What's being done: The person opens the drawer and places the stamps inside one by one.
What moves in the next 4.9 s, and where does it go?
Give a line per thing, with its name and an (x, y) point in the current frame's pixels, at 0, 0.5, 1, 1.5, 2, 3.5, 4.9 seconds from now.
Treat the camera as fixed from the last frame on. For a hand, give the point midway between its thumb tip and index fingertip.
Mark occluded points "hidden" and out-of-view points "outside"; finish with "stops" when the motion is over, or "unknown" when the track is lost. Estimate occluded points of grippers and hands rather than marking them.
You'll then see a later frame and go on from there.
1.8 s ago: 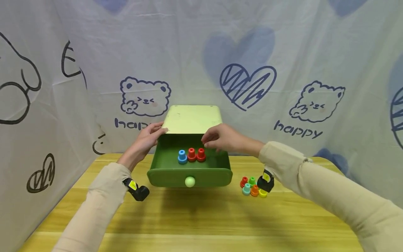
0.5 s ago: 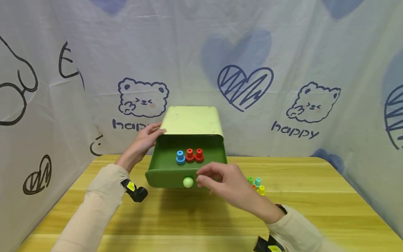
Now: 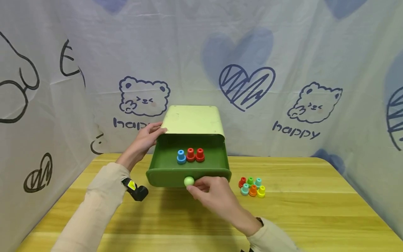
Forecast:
green top drawer with round knob: (189, 175) (190, 168) (189, 156) (189, 145) (190, 141) stops
right hand: (188, 186) (187, 178) (186, 166) (186, 154) (188, 149) (192, 158) (190, 174)

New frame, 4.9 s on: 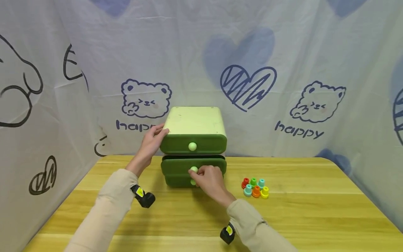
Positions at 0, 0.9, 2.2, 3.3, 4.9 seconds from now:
green middle drawer with round knob: (191, 167) (193, 176) (193, 186) stops
right hand: (192, 175) (191, 186) (190, 195) (237, 173) (259, 187)

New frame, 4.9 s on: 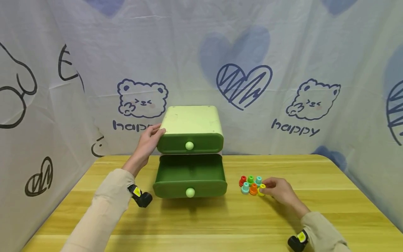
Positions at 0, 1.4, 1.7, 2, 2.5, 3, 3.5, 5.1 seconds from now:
yellow stamp: (262, 189) (254, 172) (243, 168) (237, 163) (225, 159) (210, 168) (199, 172) (193, 173)
right hand: (257, 184) (249, 169) (239, 164) (233, 160) (221, 156) (206, 166) (196, 171) (191, 171)

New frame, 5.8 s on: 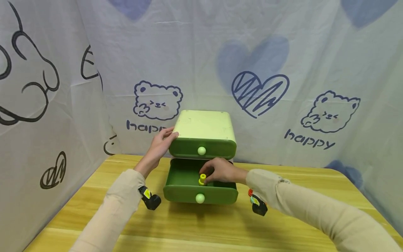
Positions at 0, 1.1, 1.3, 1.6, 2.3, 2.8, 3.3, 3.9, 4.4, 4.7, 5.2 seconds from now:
orange stamp: (263, 200) (263, 200) (263, 200) (263, 200) (264, 200) (264, 200) (266, 199) (268, 188) (260, 183) (256, 177) (246, 171)
right hand: (201, 176) (247, 163) (254, 168) (258, 181) (260, 194) (259, 195) (260, 194) (262, 185) (255, 181) (252, 175) (242, 168)

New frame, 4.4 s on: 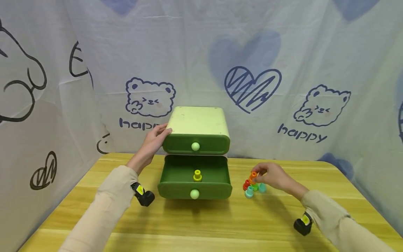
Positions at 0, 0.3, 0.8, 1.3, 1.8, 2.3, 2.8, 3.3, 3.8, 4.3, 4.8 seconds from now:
orange stamp: (253, 177) (250, 171) (239, 165) (230, 165) (220, 168) (214, 175) (210, 175) (206, 175) stops
right hand: (249, 175) (246, 169) (236, 163) (227, 162) (218, 165) (212, 173) (207, 173) (205, 173) (206, 171) (220, 165) (237, 167)

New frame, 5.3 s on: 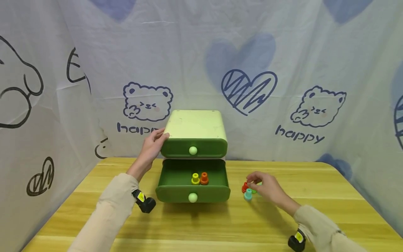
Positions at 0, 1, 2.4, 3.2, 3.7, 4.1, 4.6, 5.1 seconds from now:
light blue stamp: (248, 195) (248, 197) (244, 185) (238, 171) (231, 167) (224, 169) (216, 175) (212, 176)
right hand: (244, 179) (243, 191) (239, 179) (234, 167) (227, 163) (221, 167) (214, 172) (209, 174)

